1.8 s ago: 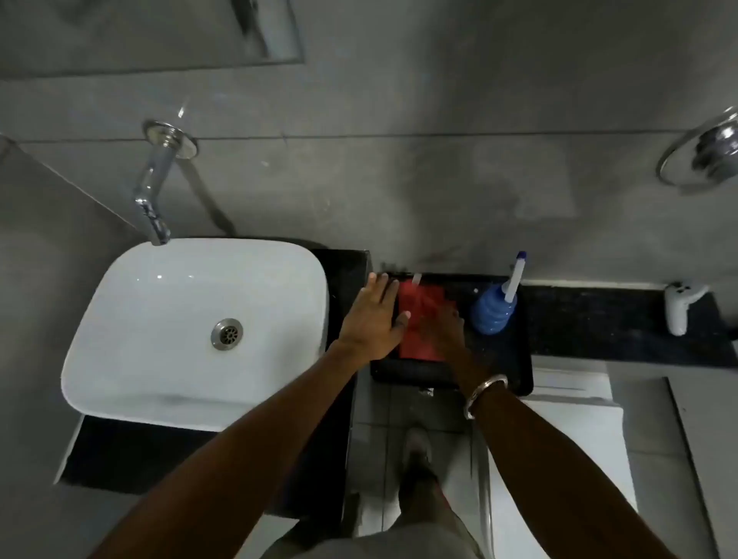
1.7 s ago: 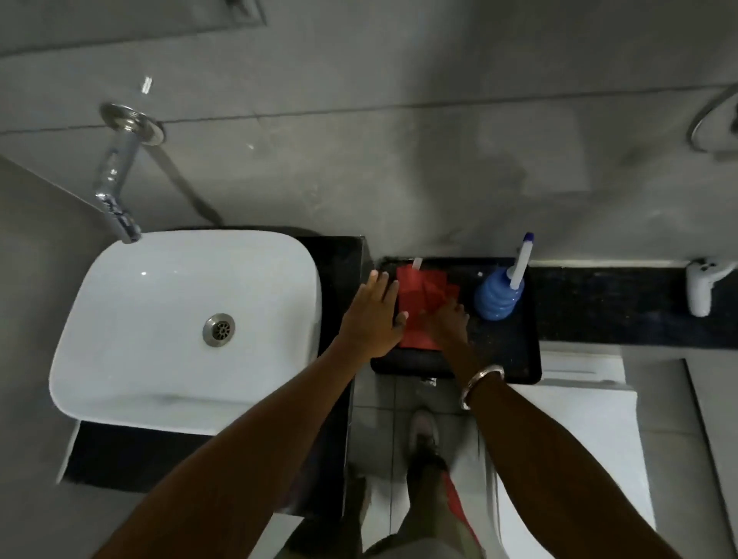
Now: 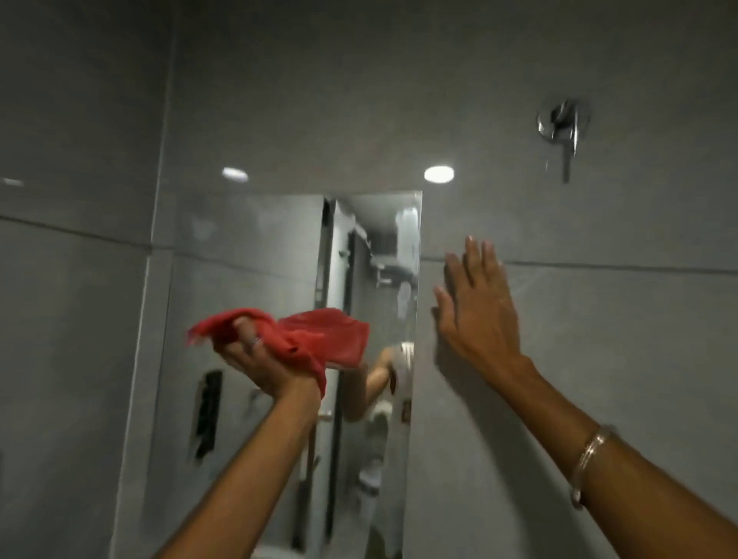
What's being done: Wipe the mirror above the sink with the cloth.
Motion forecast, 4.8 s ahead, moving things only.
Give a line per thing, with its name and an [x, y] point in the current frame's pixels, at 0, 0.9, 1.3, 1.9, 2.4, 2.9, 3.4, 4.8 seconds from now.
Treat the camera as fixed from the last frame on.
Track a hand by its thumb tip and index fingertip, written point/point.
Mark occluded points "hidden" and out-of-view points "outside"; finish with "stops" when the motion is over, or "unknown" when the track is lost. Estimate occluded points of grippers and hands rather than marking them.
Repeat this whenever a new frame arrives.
red cloth: [294, 340] [402, 256] [396, 374] [388, 558] [399, 272] [384, 239] [283, 240] [177, 476]
left hand: [248, 310]/[240, 318] [429, 248]/[405, 208] [423, 370]/[404, 328] outside/[398, 517] [429, 260]/[404, 221] [408, 240]/[396, 194] [298, 235]/[282, 195] [189, 465]/[154, 439]
right hand: [440, 287]/[455, 250] [456, 261]/[471, 221] [448, 329]/[462, 288] [455, 445]/[464, 401] [449, 269]/[461, 229] [430, 253]/[445, 212] [324, 231]/[335, 192] [266, 408]/[271, 364]

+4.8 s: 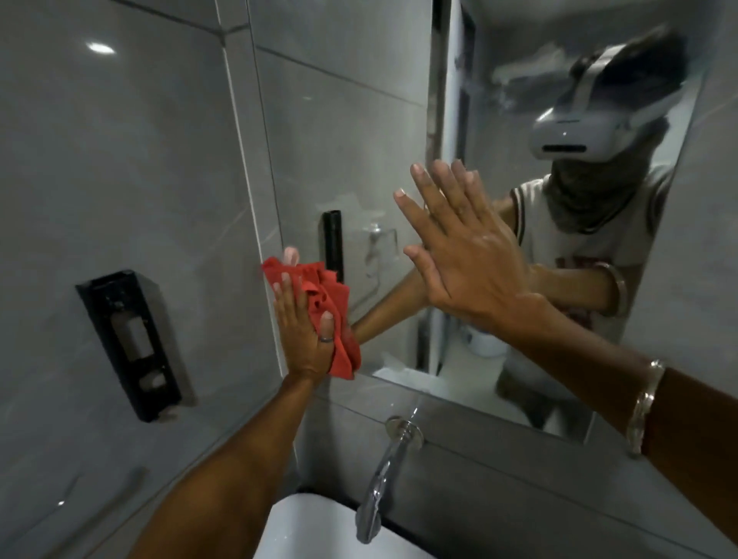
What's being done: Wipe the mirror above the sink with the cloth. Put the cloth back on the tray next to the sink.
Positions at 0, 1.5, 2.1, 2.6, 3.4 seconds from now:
red cloth: [317, 311] outside [578, 263] outside outside
left hand: [326, 302]/[288, 277] outside [638, 271]/[594, 206] [549, 556]/[539, 471] outside
right hand: [409, 239]/[409, 180] outside outside [724, 524]/[729, 463] outside

